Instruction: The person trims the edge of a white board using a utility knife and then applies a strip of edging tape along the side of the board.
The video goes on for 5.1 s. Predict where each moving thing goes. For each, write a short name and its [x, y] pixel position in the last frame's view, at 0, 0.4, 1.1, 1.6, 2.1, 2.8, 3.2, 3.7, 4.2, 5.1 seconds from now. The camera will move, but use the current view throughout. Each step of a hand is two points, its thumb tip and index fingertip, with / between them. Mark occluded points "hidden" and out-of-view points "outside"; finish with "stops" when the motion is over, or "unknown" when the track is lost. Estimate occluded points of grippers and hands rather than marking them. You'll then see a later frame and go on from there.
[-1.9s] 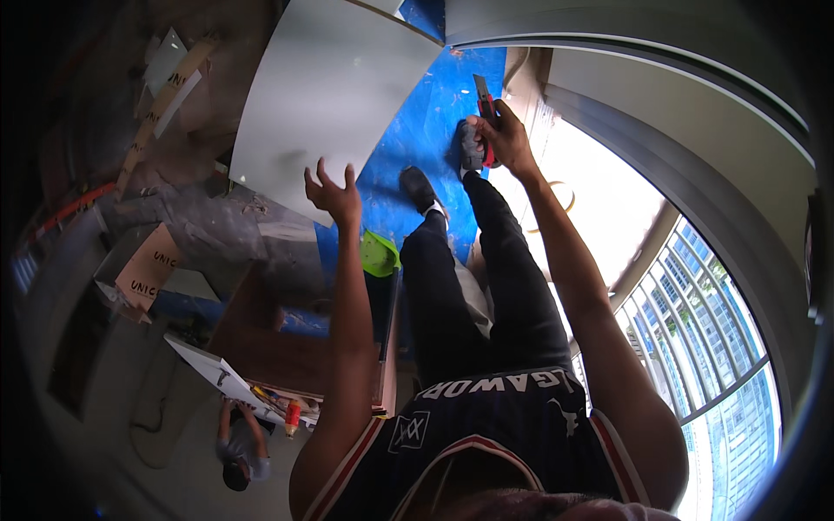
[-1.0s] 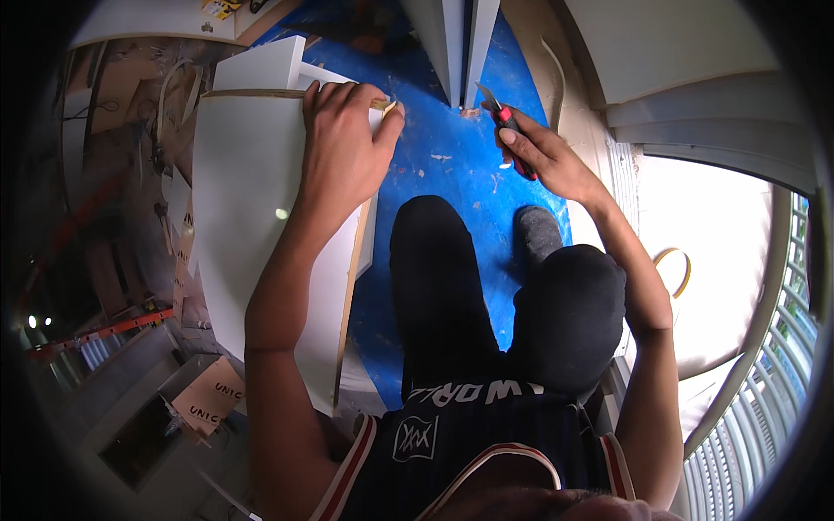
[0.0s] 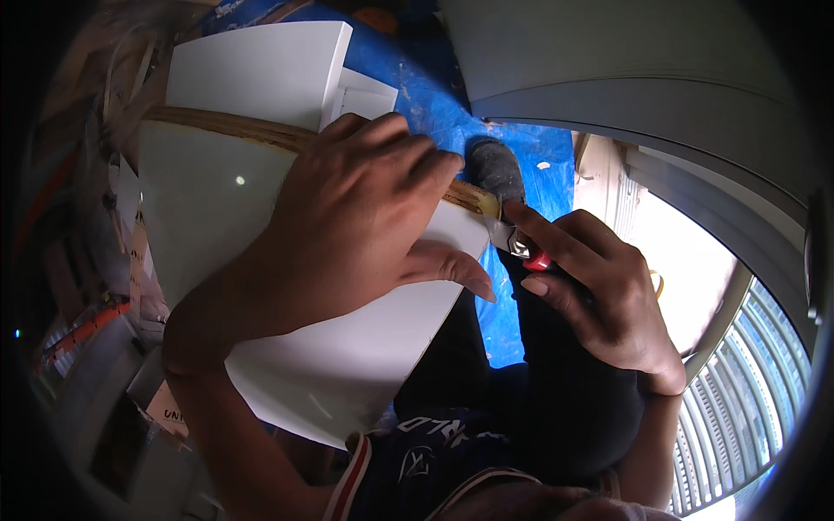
red and black utility knife: [536, 259] [531, 263] [531, 269] [528, 269] [537, 238] [517, 258] [514, 263] [510, 257] [516, 250] [515, 236]
white board with wooden edges: [300, 267] [301, 259] [306, 258] [307, 256] [302, 257] [327, 289] [324, 290] [320, 288] stops
left hand: [463, 292]/[446, 166] [483, 287]/[443, 184] [475, 268]/[455, 189] [472, 267]/[455, 190] [470, 264]/[444, 192] [474, 274]/[453, 178] [474, 277]/[452, 184] [465, 259]/[442, 187] [455, 249]/[438, 190] [452, 236]/[431, 192]
right hand: [530, 286]/[517, 209] [525, 290]/[507, 215] [528, 293]/[507, 219] [527, 292]/[505, 219] [534, 250]/[524, 186] [523, 274]/[502, 220] [525, 277]/[502, 223] [524, 268]/[500, 218] [524, 263]/[498, 214] [518, 250]/[499, 204]

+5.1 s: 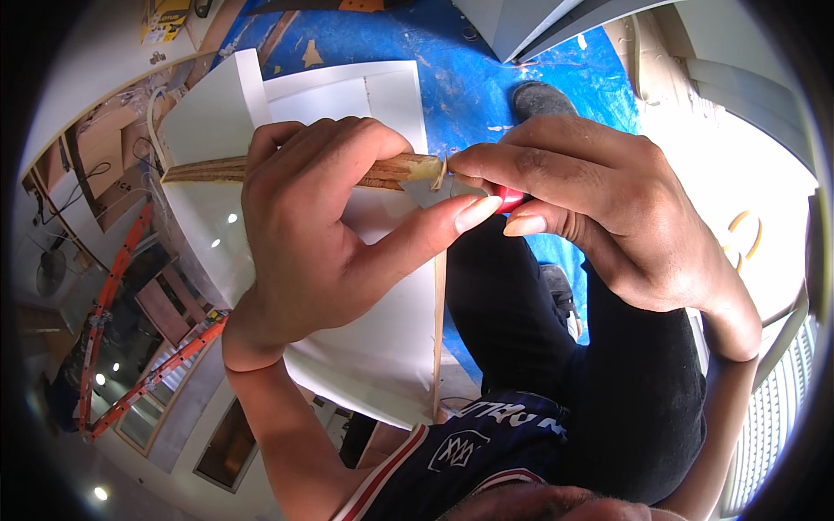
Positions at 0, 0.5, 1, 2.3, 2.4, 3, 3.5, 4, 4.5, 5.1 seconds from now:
red and black utility knife: [509, 198] [538, 158] [518, 201] [519, 189] [519, 188] [565, 135] [566, 200] [565, 190] [533, 156] [548, 121]
white board with wooden edges: [326, 287] [322, 285] [325, 286] [323, 282] [323, 282] [329, 290] [366, 315] [381, 342] [340, 325] [331, 322]
left hand: [434, 214]/[392, 170] [460, 262]/[389, 162] [431, 209]/[387, 162] [421, 214]/[394, 173] [421, 213]/[393, 173] [425, 215]/[395, 148] [419, 222]/[397, 167] [451, 205]/[415, 112] [417, 166]/[416, 145] [430, 175]/[424, 144]
right hand: [526, 215]/[467, 161] [540, 191]/[502, 126] [545, 207]/[474, 165] [551, 200]/[476, 157] [551, 198]/[476, 156] [574, 142]/[534, 116] [540, 148]/[516, 170] [544, 155]/[513, 137] [521, 158]/[484, 122] [535, 151]/[502, 93]

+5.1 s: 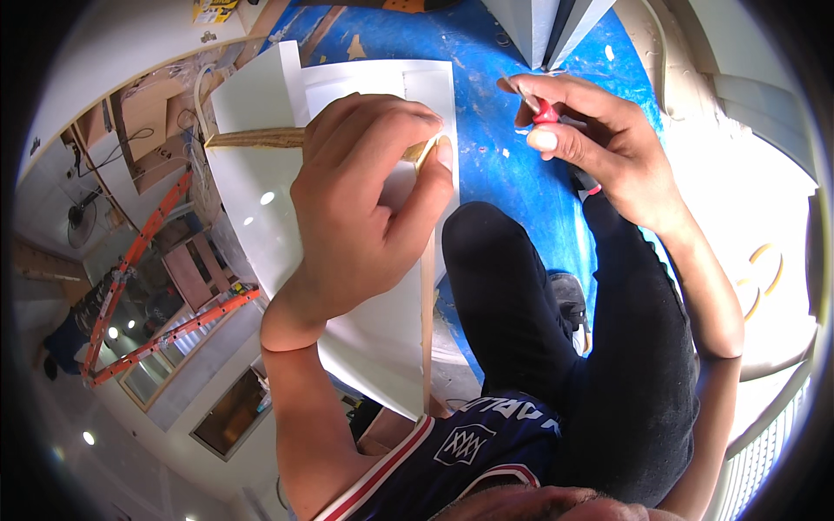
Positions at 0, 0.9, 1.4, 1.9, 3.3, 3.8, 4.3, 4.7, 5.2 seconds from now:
red and black utility knife: [547, 116] [501, 180] [506, 179] [508, 173] [544, 106] [533, 157] [587, 187] [523, 151] [494, 160]
white board with wooden edges: [332, 267] [301, 233] [302, 230] [305, 231] [310, 237] [358, 303] [365, 320] [370, 311] [309, 268]
left hand: [434, 154]/[429, 126] [446, 187]/[422, 131] [447, 187]/[417, 136] [449, 179]/[418, 137] [438, 180]/[401, 130] [426, 170]/[420, 120] [420, 126]/[401, 94] [419, 143]/[380, 101] [439, 155]/[399, 122]
right hand: [533, 142]/[508, 89] [516, 204]/[464, 139] [523, 200]/[469, 144] [527, 196]/[470, 140] [523, 133]/[518, 92] [507, 170]/[513, 133] [578, 208]/[578, 165] [536, 171]/[511, 140] [520, 188]/[481, 135]

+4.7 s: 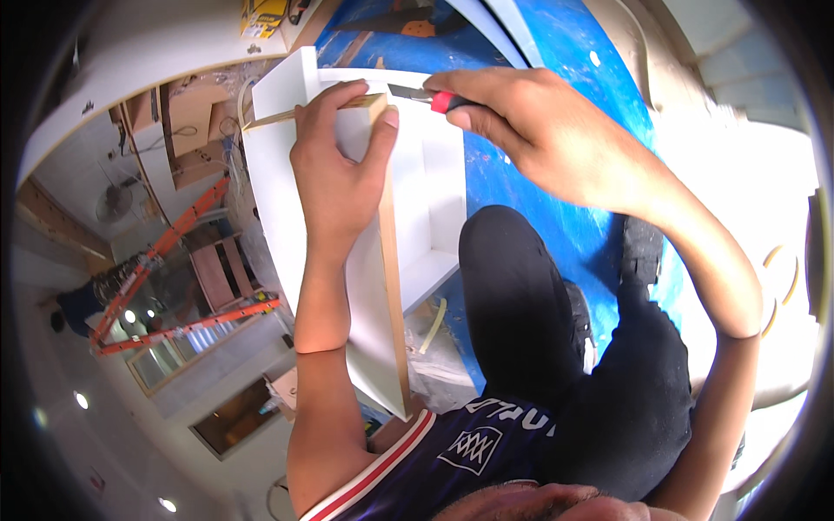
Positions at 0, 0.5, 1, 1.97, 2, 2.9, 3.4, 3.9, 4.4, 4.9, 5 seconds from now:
red and black utility knife: [452, 103] [431, 113] [440, 116] [438, 117] [438, 117] [433, 113] [448, 63] [427, 109] [430, 97] [431, 69] [431, 69]
white board with wooden edges: [343, 254] [299, 210] [294, 188] [293, 187] [293, 187] [293, 186] [287, 180] [291, 187] [287, 180] [289, 185] [291, 190]
left hand: [389, 115]/[362, 87] [406, 126]/[372, 99] [391, 133]/[370, 96] [393, 133]/[370, 92] [393, 133]/[370, 92] [394, 134]/[368, 92] [400, 130]/[319, 78] [387, 134]/[328, 88] [397, 110]/[319, 77] [384, 120]/[313, 84] [373, 117]/[312, 82]
right hand: [459, 112]/[448, 100] [447, 127]/[424, 98] [478, 129]/[421, 101] [478, 126]/[425, 104] [477, 126]/[425, 103] [453, 122]/[422, 100] [447, 73]/[448, 61] [430, 120]/[427, 98] [430, 103]/[440, 96] [385, 103]/[390, 100] [385, 96]/[386, 98]

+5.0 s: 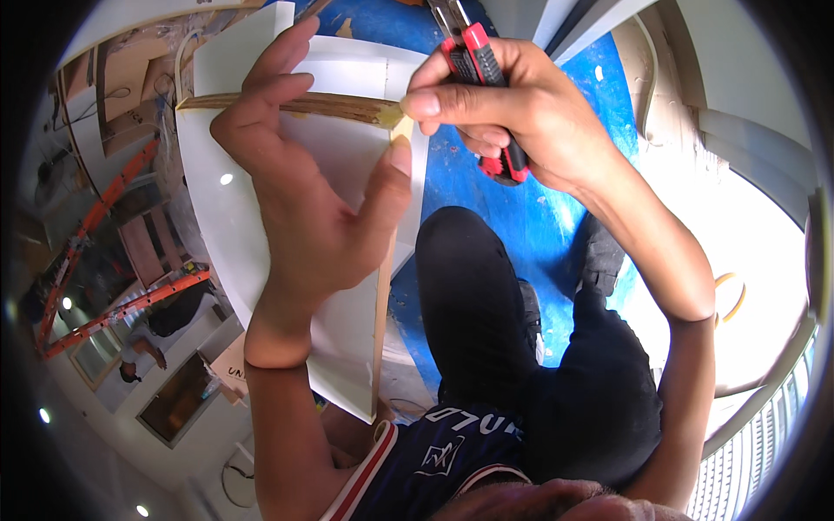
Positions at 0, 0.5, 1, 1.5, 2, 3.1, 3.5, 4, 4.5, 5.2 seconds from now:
red and black utility knife: [483, 81] [498, 110] [537, 137] [470, 145] [484, 141] [452, 127] [486, 137] [469, 129] [454, 127] [444, 127]
white board with wooden edges: [265, 240] [349, 289] [347, 296] [319, 277] [290, 249] [283, 234] [280, 231] [279, 225] stops
left hand: [384, 128]/[306, 64] [325, 115]/[354, 89] [361, 129]/[353, 72] [387, 138]/[363, 81] [385, 145]/[369, 85] [374, 153]/[330, 67] [377, 153]/[279, 64] [379, 158]/[284, 75] unknown
right hand: [413, 103]/[403, 99] [456, 92]/[462, 111] [525, 156]/[510, 104] [490, 174]/[458, 113] [503, 173]/[458, 112] [486, 142]/[444, 104] [507, 159]/[470, 104] [498, 156]/[449, 102] [468, 155]/[415, 95] [469, 156]/[417, 105]

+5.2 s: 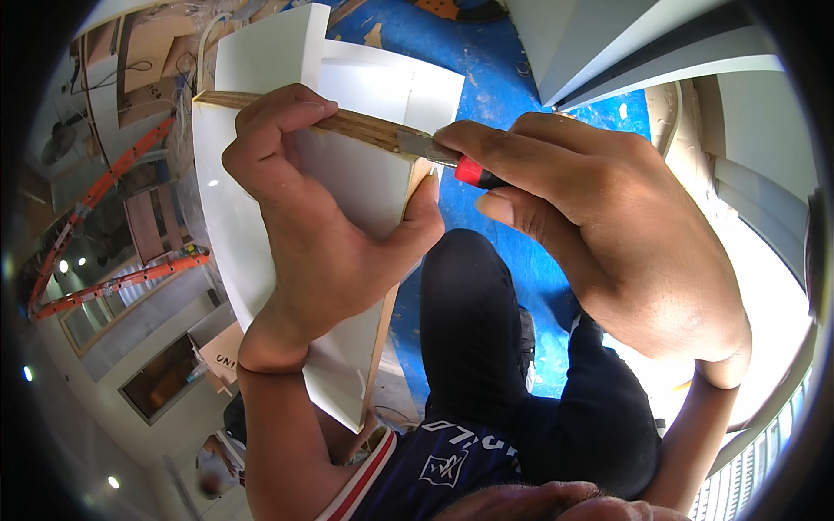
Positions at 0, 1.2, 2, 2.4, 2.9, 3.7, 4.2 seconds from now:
red and black utility knife: [474, 172] [485, 104] [523, 195] [507, 185] [498, 191] [490, 187] [485, 137]
white board with wooden edges: [293, 246] [291, 248] [264, 247] stops
left hand: [400, 185]/[316, 98] [390, 181]/[304, 101] [401, 180]/[366, 118] [401, 182]/[365, 117] [399, 184]/[356, 121] [400, 186]/[355, 127] [393, 183]/[350, 127]
right hand: [496, 205]/[450, 145] [425, 133]/[418, 143] [540, 217]/[490, 150] [529, 209]/[472, 149] [532, 207]/[473, 151] [526, 209]/[466, 154] [521, 160]/[490, 117]

